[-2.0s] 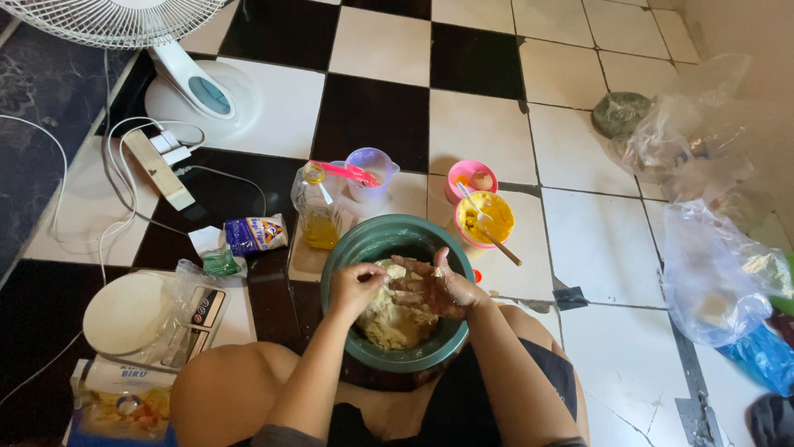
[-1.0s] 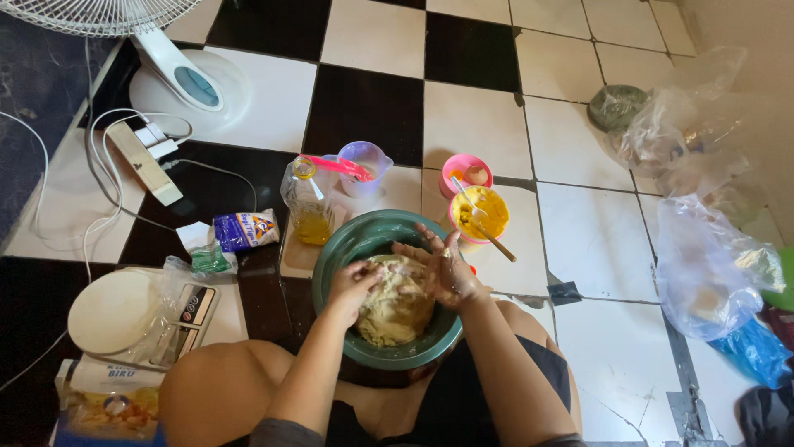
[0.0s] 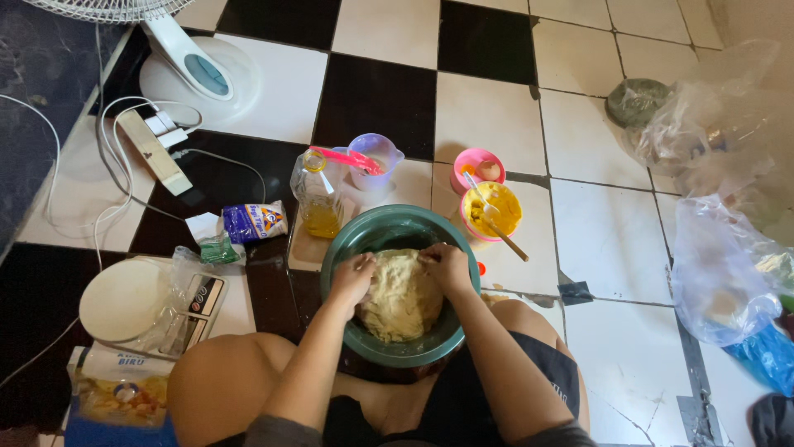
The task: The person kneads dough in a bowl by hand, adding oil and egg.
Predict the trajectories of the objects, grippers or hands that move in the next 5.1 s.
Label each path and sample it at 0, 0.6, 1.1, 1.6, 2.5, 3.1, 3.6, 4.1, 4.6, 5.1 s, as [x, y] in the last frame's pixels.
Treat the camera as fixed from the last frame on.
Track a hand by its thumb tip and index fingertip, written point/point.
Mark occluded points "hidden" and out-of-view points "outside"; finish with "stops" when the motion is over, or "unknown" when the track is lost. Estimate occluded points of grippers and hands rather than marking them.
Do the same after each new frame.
pale yellow dough: [399, 296] [401, 296] [401, 302] [403, 303] [399, 310] [404, 307] [405, 317] [406, 308] stops
left hand: [376, 259]/[370, 256] [387, 286]/[377, 255] [394, 299]/[389, 259] [396, 279]/[395, 279] [385, 310]/[366, 277] [377, 294]/[377, 272] [388, 277]/[386, 288] [423, 332]/[392, 294] [393, 285]/[392, 270] [384, 291]/[379, 269]
right hand: [420, 258]/[422, 253] [405, 263]/[403, 249] [407, 275]/[408, 277] [416, 290]/[417, 284] [383, 313]/[374, 275] [392, 301]/[391, 274] [396, 315]/[396, 302] [427, 295]/[422, 289] [399, 298]/[399, 265] [408, 275]/[404, 262]

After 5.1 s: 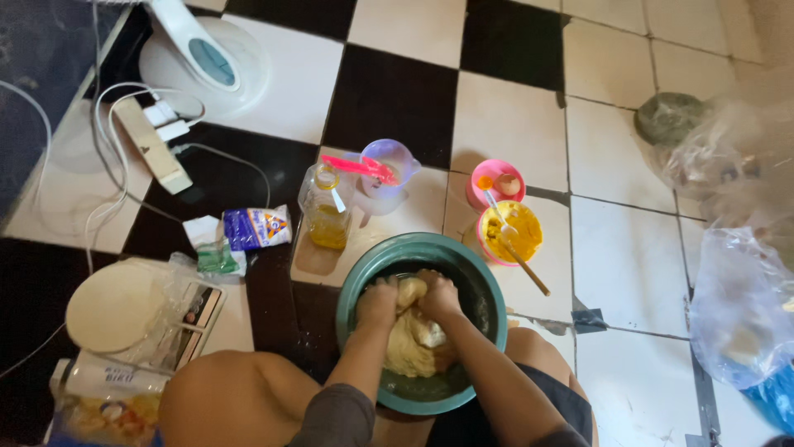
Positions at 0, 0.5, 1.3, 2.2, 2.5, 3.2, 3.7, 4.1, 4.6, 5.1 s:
pale yellow dough: [414, 328] [415, 318] [409, 321] [418, 326] [404, 330] [417, 339] [401, 352] [420, 337] [432, 316] [427, 327]
left hand: [393, 308]/[389, 284] [385, 275]/[386, 284] [400, 320]/[389, 305] [396, 294]/[400, 284] [398, 329]/[397, 300] [401, 312]/[401, 314] [397, 288]/[398, 269] [392, 303]/[385, 294] [411, 293]/[407, 298] [409, 286]/[403, 293]
right hand: [420, 295]/[417, 280] [399, 352]/[397, 335] [431, 301]/[418, 304] [432, 297]/[416, 267] [402, 312]/[396, 290] [408, 344]/[409, 288] [412, 359]/[393, 341] [447, 329]/[442, 301] [460, 305]/[472, 288] [443, 328]/[431, 308]

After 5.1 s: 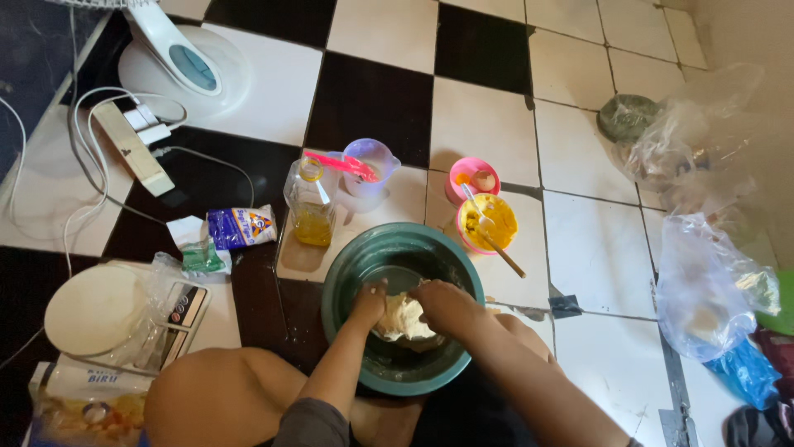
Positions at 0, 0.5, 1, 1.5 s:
pale yellow dough: [406, 319] [397, 317] [411, 311] [409, 277]
left hand: [388, 281]/[382, 290] [359, 275]/[361, 286] [356, 264]/[363, 283] [362, 266]/[389, 276]
right hand: [420, 316]/[408, 298] [403, 311]/[407, 288] [419, 309]/[426, 284] [431, 277]/[448, 246]

